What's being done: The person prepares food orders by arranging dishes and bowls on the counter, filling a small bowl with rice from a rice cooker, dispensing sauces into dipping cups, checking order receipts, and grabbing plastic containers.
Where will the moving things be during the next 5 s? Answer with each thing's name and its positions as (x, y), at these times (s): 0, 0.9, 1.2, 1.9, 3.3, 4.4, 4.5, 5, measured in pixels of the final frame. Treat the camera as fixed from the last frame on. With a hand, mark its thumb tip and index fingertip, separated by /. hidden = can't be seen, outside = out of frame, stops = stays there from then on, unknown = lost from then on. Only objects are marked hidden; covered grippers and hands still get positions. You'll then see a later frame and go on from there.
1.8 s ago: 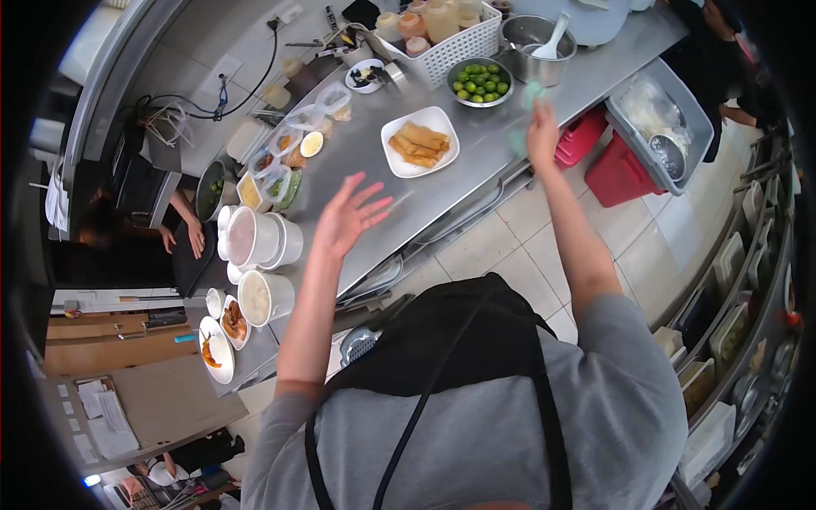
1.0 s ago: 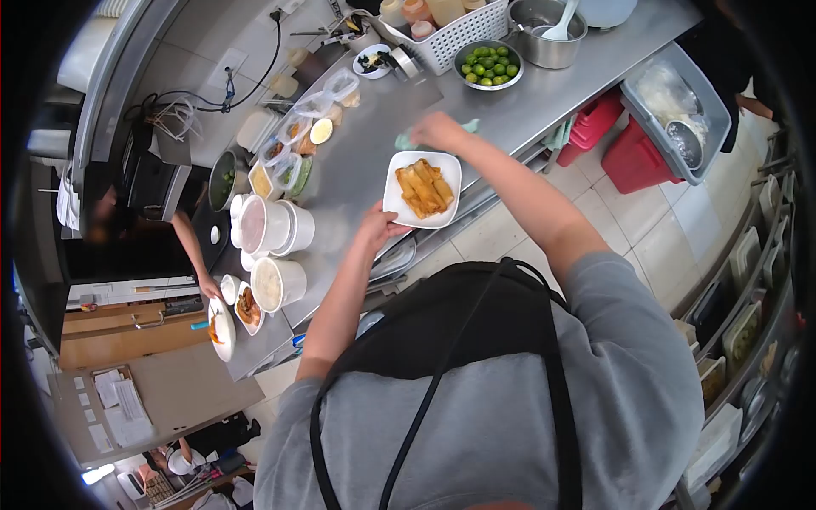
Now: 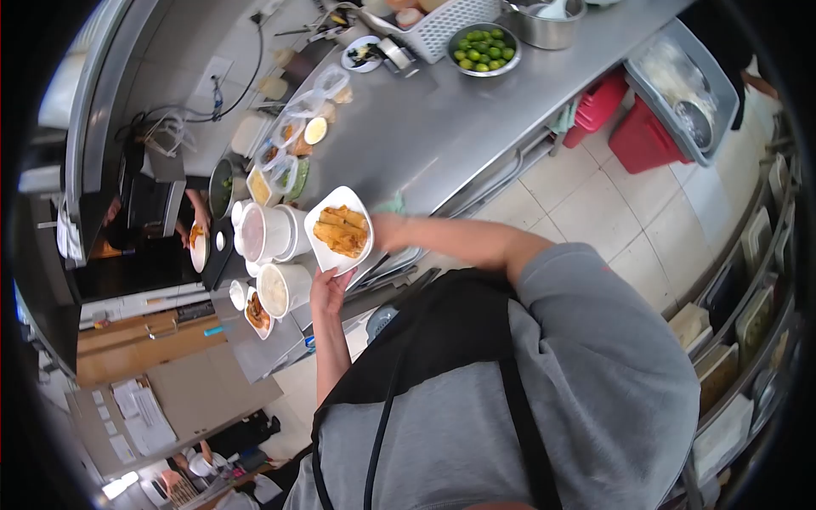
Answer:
white square plate of spring rolls: (339, 231) (375, 194) (376, 195) (370, 201) (359, 201) stops
green cleaning cloth: (389, 208) (488, 99) (488, 99) (488, 99) (488, 99) (488, 99) (488, 99) (481, 138)
small brown-handled utensil: hidden hidden hidden (528, 159) (451, 133) (362, 167) stops
left hand: (335, 269)/(333, 256) (364, 230)/(369, 224) (363, 230)/(367, 224) (368, 239)/(362, 227) (361, 230)/(367, 224) (358, 231)/(359, 223) (353, 235)/(356, 230) (342, 226)/(347, 216)
right hand: (376, 244)/(361, 237) (538, 132)/(536, 131) (519, 133)/(510, 132) (539, 161)/(541, 160) (455, 129)/(454, 119) (352, 159)/(353, 146) (365, 140)/(367, 125) (471, 162)/(468, 143)

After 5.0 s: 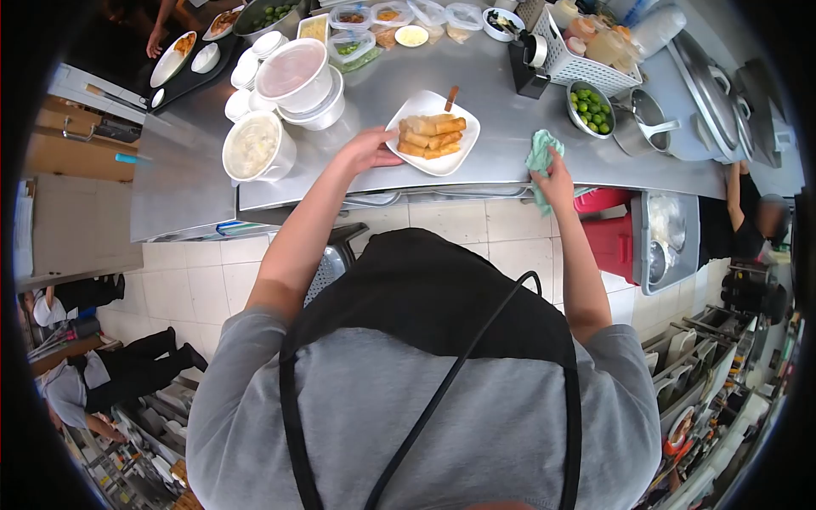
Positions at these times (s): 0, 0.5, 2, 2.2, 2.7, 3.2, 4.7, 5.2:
white square plate of spring rolls: (432, 134) (436, 128) (459, 109) (466, 125) (416, 119) (136, 181) (187, 30) (187, 30)
green cleaning cloth: (543, 162) (485, 169) (448, 176) (482, 174) (433, 177) (490, 134) (422, 114) (422, 114)
small brown-handled utensil: (451, 99) (437, 92) (459, 72) (467, 81) (407, 63) (126, 163) (185, 58) (185, 58)
small white dipping dish: hidden hidden hidden hidden hidden (191, 131) (209, 150) (194, 117)
left hand: (392, 135)/(396, 130) (411, 152)/(412, 133) (434, 143)/(433, 127) (435, 154)/(435, 137) (368, 156)/(381, 133) (165, 207)/(166, 194) (202, 157)/(202, 155) (183, 138)/(177, 132)
right hand: (536, 174)/(543, 160) (488, 151)/(477, 140) (475, 160)/(458, 153) (512, 147)/(500, 134) (446, 125)/(420, 120) (470, 154)/(479, 132) (479, 75)/(483, 67) (623, 26)/(632, 27)

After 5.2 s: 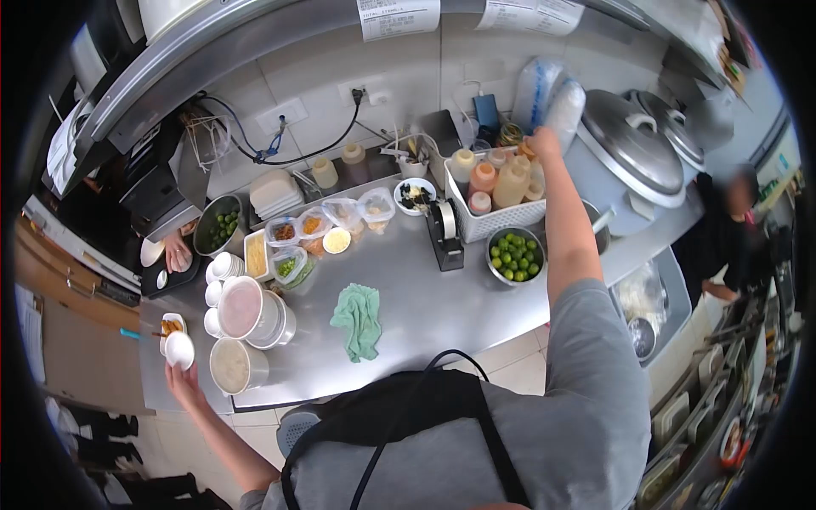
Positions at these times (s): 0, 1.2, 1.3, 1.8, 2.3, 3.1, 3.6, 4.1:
small white dipping dish: (180, 351) (308, 302) (298, 306) (275, 329) (244, 333) (194, 340) (149, 286) (149, 286)
orange sauce squeeze bottle: (529, 156) (359, 235) (345, 261) (318, 274) (303, 276) (531, 117) (524, 111) (528, 160)
left hand: (176, 364)/(170, 355) (301, 298)/(312, 290) (294, 300)/(305, 293) (283, 311)/(292, 305) (267, 309)/(279, 301) (200, 347)/(200, 347) (195, 295)/(191, 297) (205, 299)/(201, 297)
right hand: (525, 141)/(536, 134) (389, 243)/(361, 206) (372, 255)/(333, 236) (343, 263)/(302, 271) (343, 273)/(301, 254) (522, 97)/(554, 78) (510, 113)/(534, 92) (520, 145)/(535, 148)

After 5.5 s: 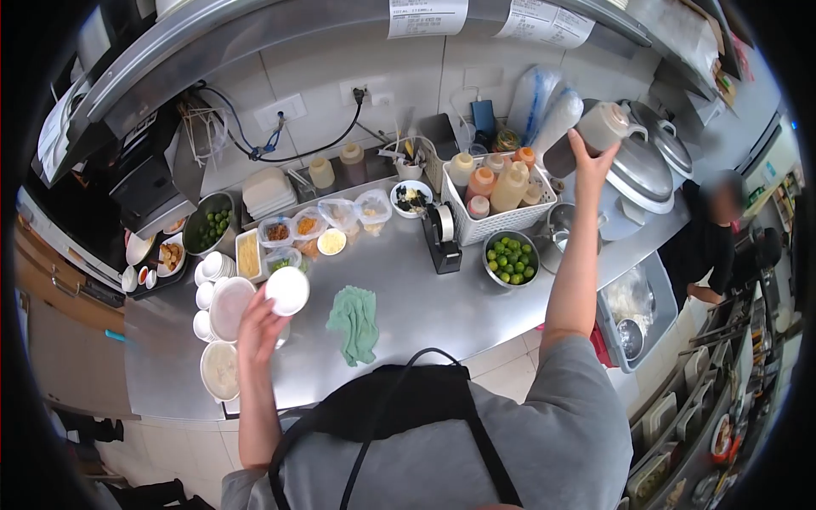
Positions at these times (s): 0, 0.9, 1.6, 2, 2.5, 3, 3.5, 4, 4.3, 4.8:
small white dipping dish: (287, 291) (335, 294) (270, 299) (140, 344) (189, 381) (167, 362) (131, 324) stops
dark sauce squeeze bottle: (587, 139) (301, 345) (359, 279) (556, 135) (549, 169) (559, 205) (559, 205) (559, 205) hidden hidden
white order receipt: (427, 17) (427, 17) (427, 17) (427, 17) (427, 17) (427, 17) (355, 47) (250, 48) stops
white order receipt: (546, 24) (546, 24) (546, 24) (546, 24) (546, 24) (546, 24) (546, 24) (546, 24) (546, 27) (323, 198)
left hand: (271, 301)/(272, 283) (306, 306)/(315, 298) (259, 304)/(266, 293) (157, 345)/(158, 339) (193, 382)/(195, 382) (185, 373)/(188, 371) (139, 384)/(140, 378) (167, 355)/(169, 348) (186, 348)/(187, 338) (260, 290)/(276, 281)
right hand: (573, 132)/(606, 123) (396, 266)/(352, 262) (397, 283)/(394, 229) (539, 145)/(560, 113) (535, 159)/(561, 161) (534, 135)/(547, 128) (374, 72)/(374, 46) (314, 54)/(321, 35) (537, 48)/(529, 38) (333, 246)/(335, 219)

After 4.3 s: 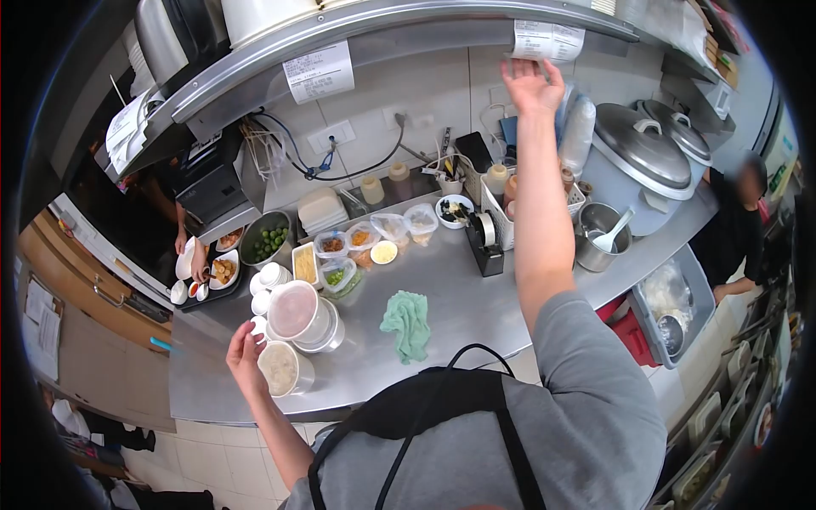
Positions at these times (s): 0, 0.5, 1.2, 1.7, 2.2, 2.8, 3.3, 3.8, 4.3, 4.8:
white order receipt: (547, 42) (386, 192) (371, 241) (365, 252) (362, 253) (360, 256) (361, 258) (373, 165) (369, 70) (363, 66)
left hand: (247, 334)/(249, 325) (333, 265)/(346, 260) (329, 292)/(334, 286) (351, 294)/(353, 281) (341, 290)/(345, 283) (335, 285)/(344, 281) (335, 284)/(346, 276) (329, 299)/(325, 284) (308, 325)/(303, 310) (282, 347)/(289, 342)
right hand: (541, 61)/(534, 54) (397, 226)/(398, 206) (375, 257)/(374, 250) (370, 267)/(370, 263) (368, 269)/(368, 263) (368, 273)/(368, 268) (369, 274)/(368, 268) (388, 183)/(385, 170) (375, 68)/(371, 48) (220, 198)/(220, 185)

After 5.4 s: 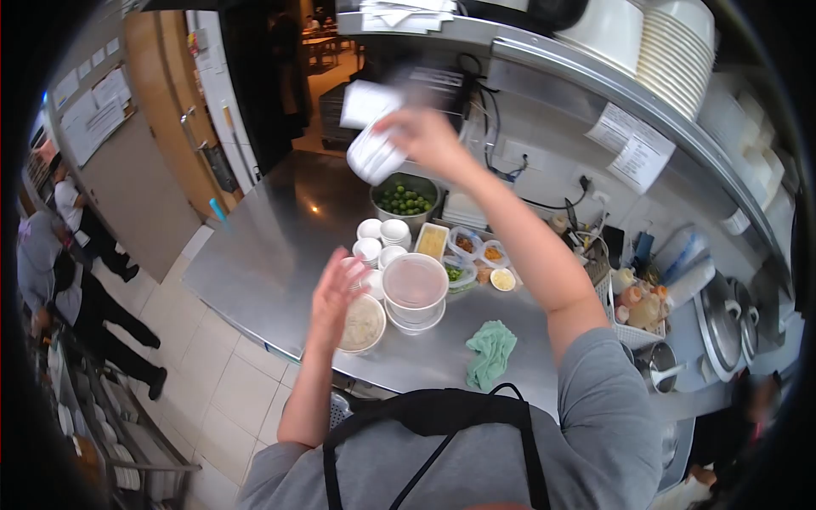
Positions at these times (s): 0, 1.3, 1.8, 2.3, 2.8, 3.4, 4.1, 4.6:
white order receipt: (371, 106) (692, 207) (647, 183) (667, 188) (681, 170) stops
short white order receipt: (376, 154) hidden hidden (709, 378) (584, 311) (615, 240) (617, 278) (664, 257)
clear plastic container: hidden hidden hidden hidden (750, 148) (737, 125) (724, 107) (718, 192)
left hand: (338, 286)/(343, 250) (699, 431)/(704, 418) (676, 467)/(686, 455) (673, 394)/(687, 376) (588, 306)/(582, 284) (604, 217)/(610, 220) (616, 254)/(602, 226) (640, 232)/(656, 231)
right hand: (393, 143)/(378, 133) (702, 227)/(696, 223) (679, 181)/(672, 183) (684, 205)/(685, 196) (764, 161)/(764, 161) (727, 111)/(717, 84) (741, 107)/(741, 82) (723, 239)/(746, 219)

